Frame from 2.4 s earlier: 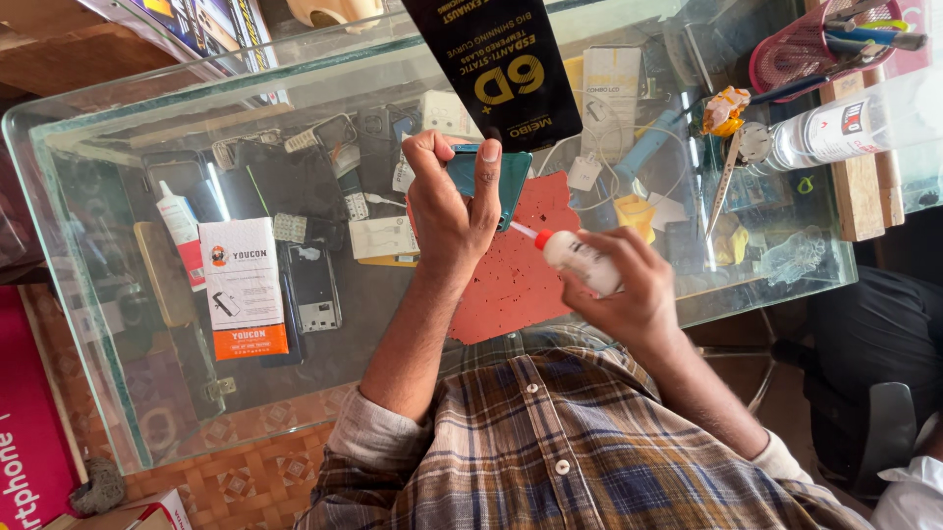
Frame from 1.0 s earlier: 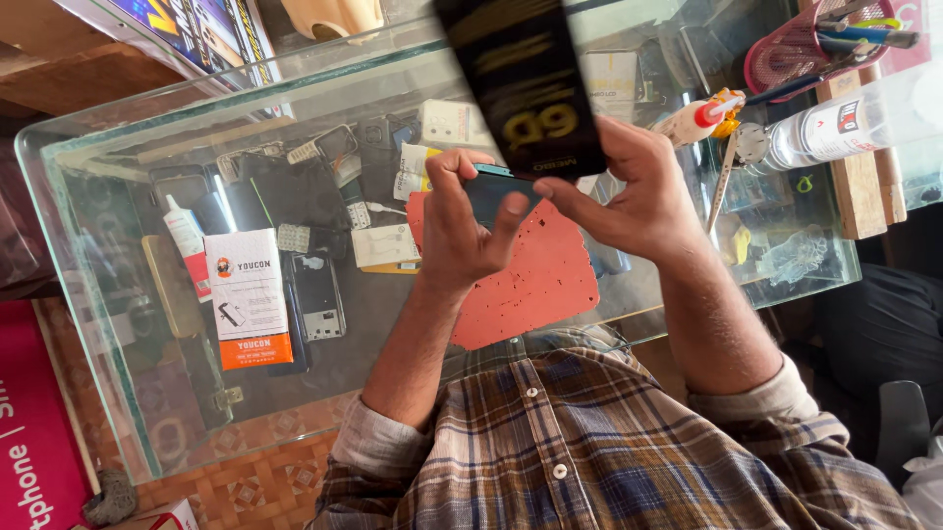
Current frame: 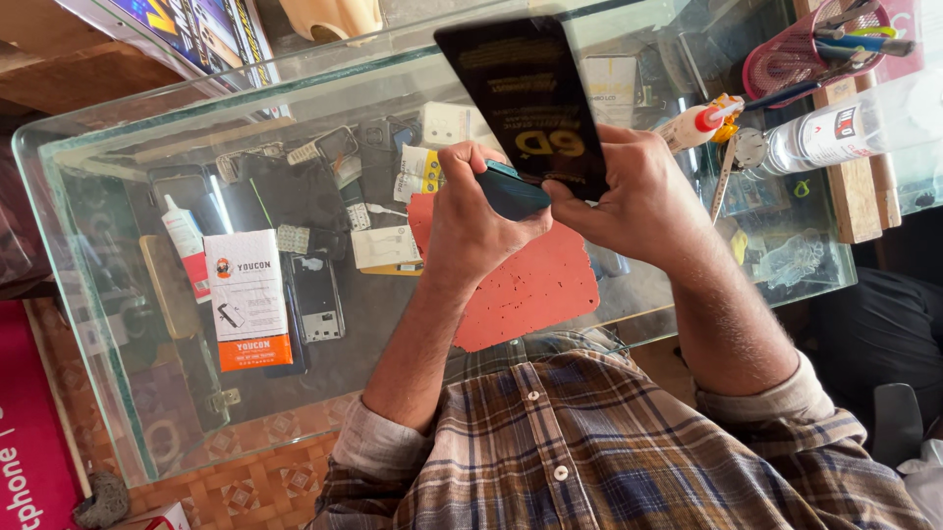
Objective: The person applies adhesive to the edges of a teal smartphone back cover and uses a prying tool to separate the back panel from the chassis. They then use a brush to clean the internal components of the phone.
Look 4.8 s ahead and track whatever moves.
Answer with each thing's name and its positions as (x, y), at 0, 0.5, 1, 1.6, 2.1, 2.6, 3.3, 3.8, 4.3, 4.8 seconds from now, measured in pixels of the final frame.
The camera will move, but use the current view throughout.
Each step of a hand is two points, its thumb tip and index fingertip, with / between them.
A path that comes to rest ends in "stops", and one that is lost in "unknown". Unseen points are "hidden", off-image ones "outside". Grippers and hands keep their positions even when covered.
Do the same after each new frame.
black 6D screen protector sheet: (528, 103) (503, 132) (464, 144) (566, 160) (583, 138) (576, 188) (600, 161) (618, 164) (649, 165) (653, 161)
left hand: (550, 198)/(481, 162) (547, 205)/(470, 165) (543, 210)/(474, 147) (552, 210)/(476, 168) (551, 211)/(504, 177) (542, 214)/(513, 176) (548, 202)/(523, 161) (546, 204)/(522, 162) (539, 203)/(515, 166) (537, 201)/(509, 164)
right hand: (554, 191)/(557, 169) (551, 194)/(565, 183) (529, 196)/(551, 186) (560, 205)/(555, 173) (559, 205)/(556, 172) (560, 204)/(554, 180) (558, 193)/(569, 170) stops

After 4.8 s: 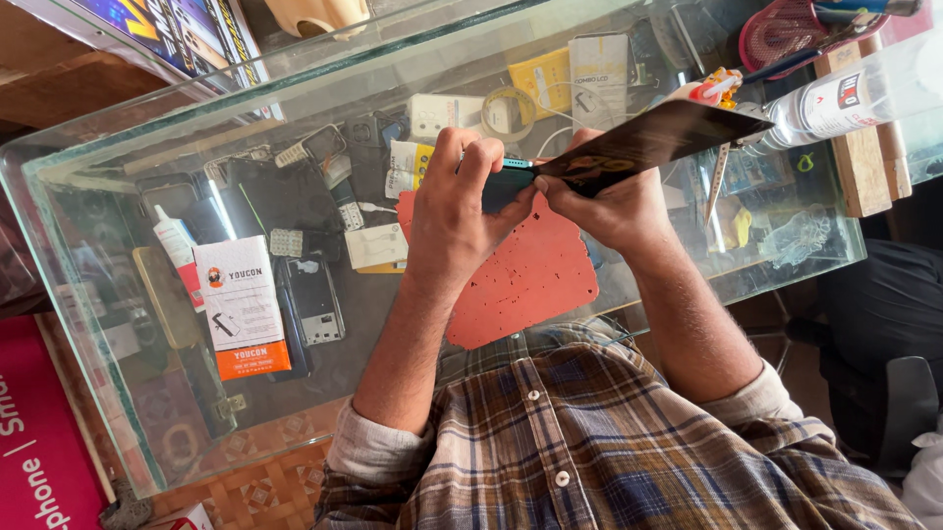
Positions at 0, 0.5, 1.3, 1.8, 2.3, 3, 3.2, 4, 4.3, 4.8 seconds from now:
teal smartphone: (505, 184) (500, 187) (494, 190) (494, 192) (494, 195) (493, 194) (492, 192) (467, 191) (469, 187) (466, 197)
black 6D screen protector sheet: (648, 143) (648, 156) (646, 151) (635, 172) (624, 166) (635, 168) (615, 172) (579, 82) (550, 72) (473, 58)
left hand: (529, 191)/(497, 155) (527, 191)/(489, 164) (523, 195)/(482, 169) (518, 199)/(484, 169) (521, 202)/(485, 171) (521, 202)/(484, 170) (523, 198)/(482, 169) (496, 168)/(456, 173) (466, 158)/(448, 147) (474, 138)/(461, 144)
right hand: (545, 183)/(551, 176) (535, 187)/(553, 190) (536, 187)/(548, 191) (535, 193)/(540, 191) (536, 194)/(553, 188) (537, 197)/(536, 190) (533, 194)/(536, 184) (536, 176)/(551, 124) (515, 155)/(526, 98) (664, 117)/(770, 94)

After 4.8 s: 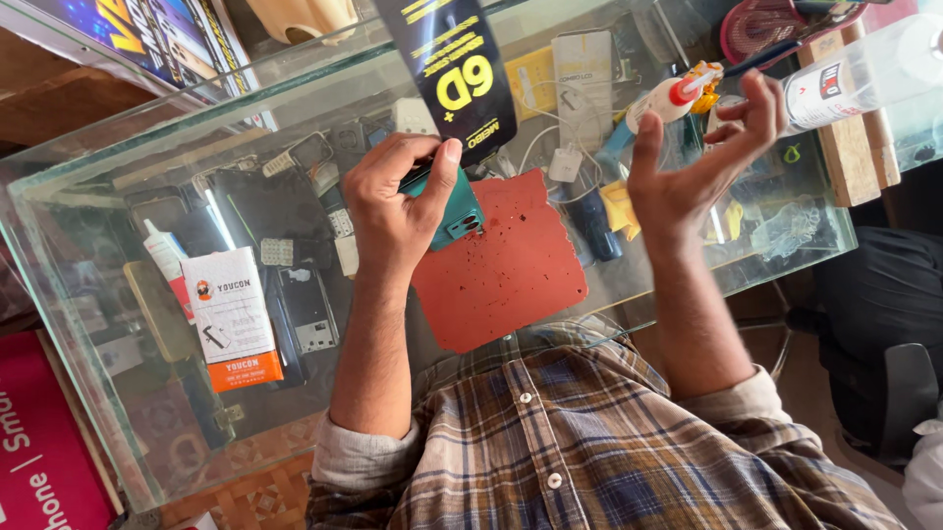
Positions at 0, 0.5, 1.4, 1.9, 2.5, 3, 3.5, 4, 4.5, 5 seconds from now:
teal smartphone: (449, 202) (451, 201) (453, 203) (453, 202) (452, 201) (456, 201) (465, 205) (464, 200) (468, 202) (479, 198)
black 6D screen protector sheet: (449, 62) (466, 66) (472, 71) (475, 71) (476, 73) (489, 74) (591, 126) (584, 146) (595, 136) (583, 167)
white squeeze bottle with red cap: (663, 106) (614, 189) (561, 225) (556, 240) (579, 234) (665, 116) stops
left hand: (455, 142)/(443, 148) (466, 147)/(455, 158) (472, 147)/(458, 156) (471, 145)/(457, 154) (472, 146)/(457, 157) (480, 154)/(466, 162) (508, 195)/(495, 191) (488, 197)/(474, 178) (464, 207)/(478, 186) (480, 205)/(484, 177)
right hand: (648, 113)/(752, 86) (597, 202)/(631, 149) (550, 235)/(568, 189) (549, 251)/(559, 212) (574, 251)/(602, 213) (646, 131)/(704, 100) (544, 212)/(554, 148) (511, 194)/(516, 177) (514, 202)/(520, 180) (514, 206)/(516, 182)

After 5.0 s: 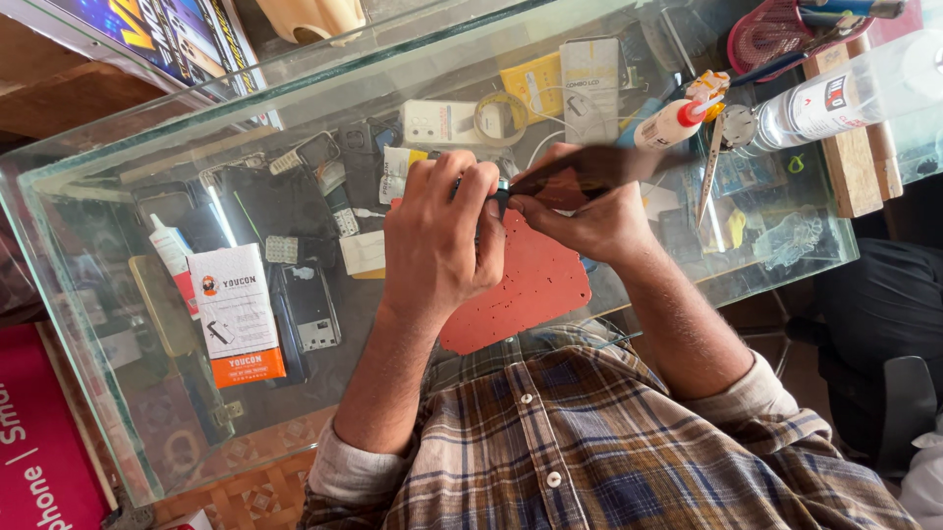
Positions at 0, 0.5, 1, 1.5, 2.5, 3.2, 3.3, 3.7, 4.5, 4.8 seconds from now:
teal smartphone: (486, 200) (488, 200) (485, 208) (450, 217) (463, 221) (457, 223) (454, 224) (457, 223) (462, 225) (465, 223)
black 6D screen protector sheet: (589, 172) (614, 176) (616, 180) (569, 176) (573, 194) (532, 208) (537, 263) (543, 254) (548, 221) (553, 205)
left hand: (487, 207)/(491, 179) (489, 198)/(491, 182) (488, 203)/(485, 189) (458, 191)/(437, 187) (466, 189)/(446, 194) (449, 192)/(433, 200) (445, 197)/(427, 206) (456, 195)/(440, 203) stops
right hand: (519, 209)/(522, 186) (517, 209)/(520, 192) (519, 213)/(521, 195) (476, 210)/(478, 189) (493, 218)/(499, 196) (487, 230)/(486, 210) (487, 237)/(487, 221) (494, 237)/(492, 218) (489, 233)/(494, 209) (495, 237)/(499, 208)

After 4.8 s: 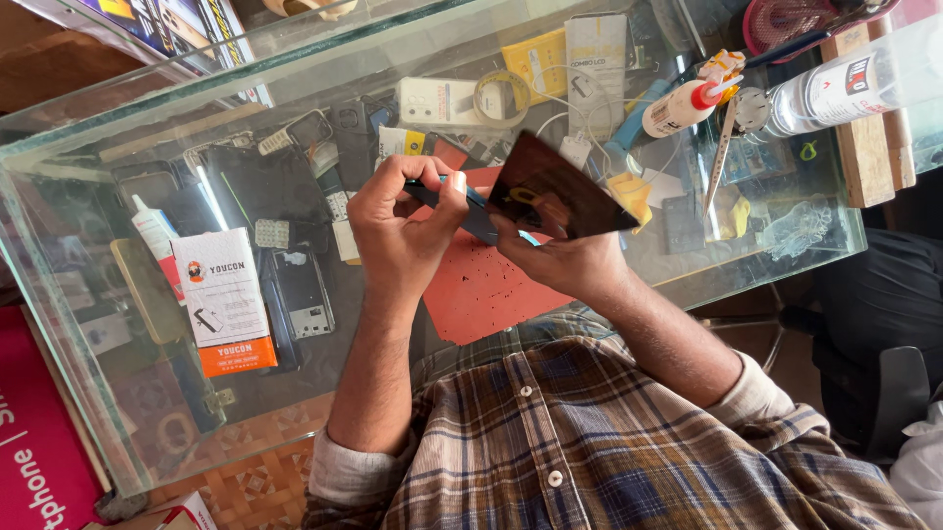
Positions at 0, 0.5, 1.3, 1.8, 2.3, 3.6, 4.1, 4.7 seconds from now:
black 6D screen protector sheet: (557, 191) (590, 188) (603, 212) (606, 178) (560, 224) (590, 223) (598, 243) (582, 196)
left hand: (456, 176)/(439, 184) (471, 174)/(451, 179) (480, 183)/(461, 189) (489, 182)/(466, 193) (473, 177)/(452, 186) (454, 168)/(437, 177) (459, 165)/(440, 176) (466, 173)/(439, 182)
right hand: (496, 224)/(501, 194) (515, 234)/(519, 202) (531, 225)/(529, 206) (513, 217)/(519, 190) (506, 227)/(504, 214) (524, 246)/(511, 221) (544, 258)/(547, 246) (532, 243)/(532, 227)

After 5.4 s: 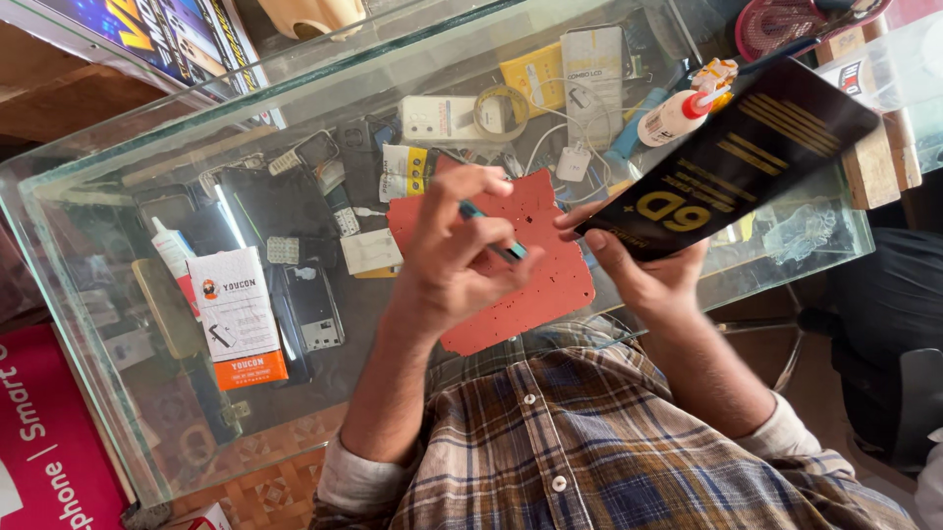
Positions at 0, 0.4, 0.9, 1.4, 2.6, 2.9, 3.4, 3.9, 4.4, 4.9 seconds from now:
teal smartphone: (486, 231) (522, 238) (524, 237) (546, 243) (513, 227) (495, 221) (495, 229) (499, 250) (499, 255) (504, 258)
black 6D screen protector sheet: (725, 162) (630, 122) (558, 141) (599, 143) (524, 293) (555, 295) (599, 295) (590, 281) (621, 276) (615, 278)
left hand: (532, 255)/(502, 239) (581, 264)/(499, 217) (596, 272)/(508, 179) (534, 269)/(544, 203) (528, 239)/(504, 218) (500, 232)/(483, 215) (530, 251)/(475, 198) (541, 263)/(500, 235) (544, 272)/(504, 264) (544, 276)/(506, 248)
right hand: (590, 233)/(589, 219) (560, 229)/(566, 205) (544, 208)/(545, 183) (596, 219)/(596, 198) (566, 241)/(546, 207) (526, 249)/(507, 223) (610, 271)/(531, 229) (586, 301)/(550, 238) (575, 265)/(581, 249) (577, 271)/(574, 255)

